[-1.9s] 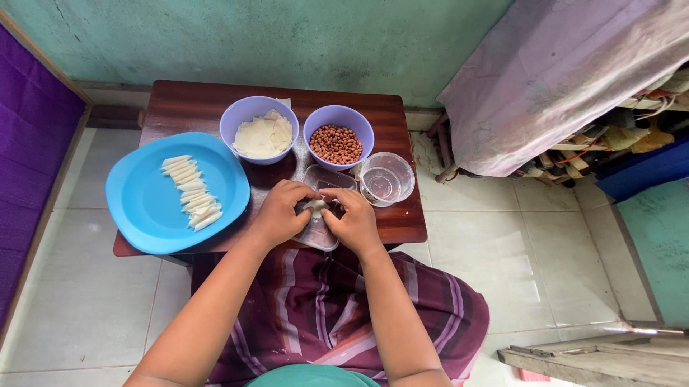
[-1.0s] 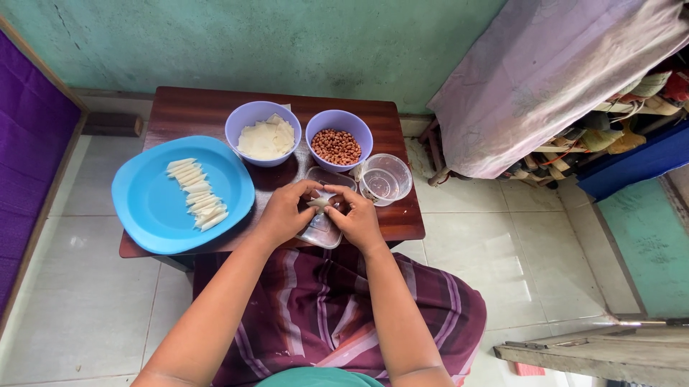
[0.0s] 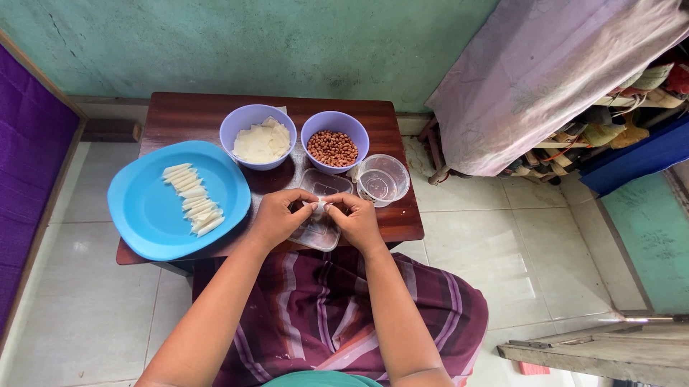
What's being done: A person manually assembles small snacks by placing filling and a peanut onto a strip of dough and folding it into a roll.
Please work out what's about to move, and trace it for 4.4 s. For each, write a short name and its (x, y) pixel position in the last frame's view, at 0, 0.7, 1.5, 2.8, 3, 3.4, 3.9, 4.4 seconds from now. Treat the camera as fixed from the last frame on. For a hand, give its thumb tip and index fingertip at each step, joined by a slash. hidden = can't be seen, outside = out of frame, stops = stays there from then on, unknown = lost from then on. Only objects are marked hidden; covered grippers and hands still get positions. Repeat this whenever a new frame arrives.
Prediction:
left hand: (312, 209)/(315, 203) (315, 211)/(319, 194) (319, 207)/(318, 207) (319, 208)/(320, 205) (325, 211)/(327, 206) (324, 182)/(331, 176) (321, 150)/(320, 150) (318, 146)/(323, 150)
right hand: (326, 210)/(322, 203) (325, 213)/(323, 197) (324, 208)/(324, 206) (334, 207)/(330, 201) (344, 199)/(338, 192) (341, 170)/(335, 158) (333, 155)/(337, 153) (337, 153)/(337, 154)

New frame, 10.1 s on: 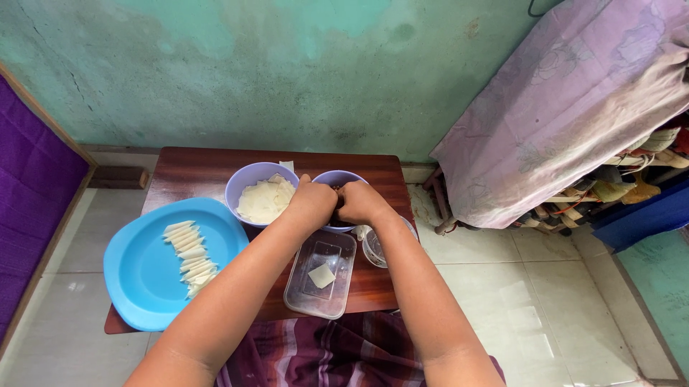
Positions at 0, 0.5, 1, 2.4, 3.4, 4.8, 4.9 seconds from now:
single peanut: hidden hidden hidden hidden hidden (333, 249) (337, 265)
left hand: (324, 200)/(327, 206) (321, 202)/(325, 208) (322, 209)/(321, 211) (323, 216)/(322, 216) (326, 211)/(325, 216) (330, 251)/(335, 251) (334, 267)/(339, 268)
right hand: (337, 212)/(338, 214) (336, 213)/(336, 214) (336, 217)/(336, 216) (346, 224)/(336, 224) (341, 217)/(338, 208) (342, 260)/(333, 254) (344, 276)/(337, 271)

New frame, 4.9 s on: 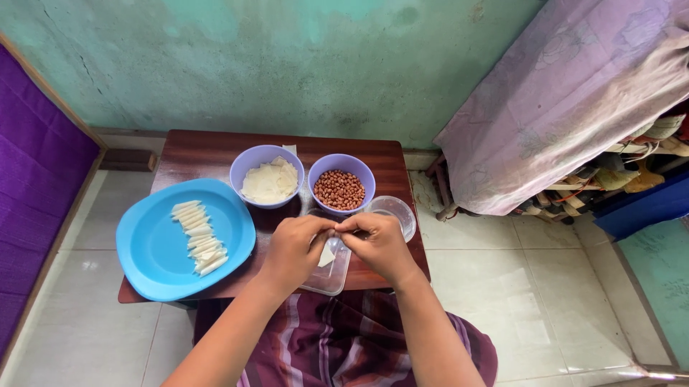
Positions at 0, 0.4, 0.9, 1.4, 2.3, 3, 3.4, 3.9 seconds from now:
single peanut: (336, 228) (348, 266) (339, 264) (331, 248) (333, 244) (326, 247) (326, 247) hidden
left hand: (333, 230)/(337, 231) (319, 273)/(318, 266) (323, 270)/(322, 264) (323, 272)/(319, 268) (317, 255)/(322, 252) (321, 253)/(322, 251) stops
right hand: (342, 239)/(336, 233) (348, 269)/(351, 267) (341, 267)/(341, 263) (332, 248)/(331, 243) (333, 248)/(333, 242) (330, 253)/(329, 250) stops

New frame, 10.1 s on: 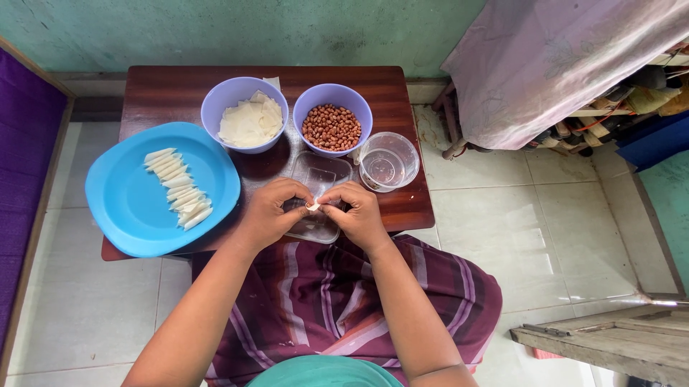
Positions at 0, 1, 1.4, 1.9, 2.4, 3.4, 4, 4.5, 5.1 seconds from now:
left hand: (316, 208)/(310, 206) (318, 211)/(319, 203) (315, 206)/(321, 199) (316, 205)/(326, 190) (316, 210)/(314, 200) (311, 204)/(311, 204) stops

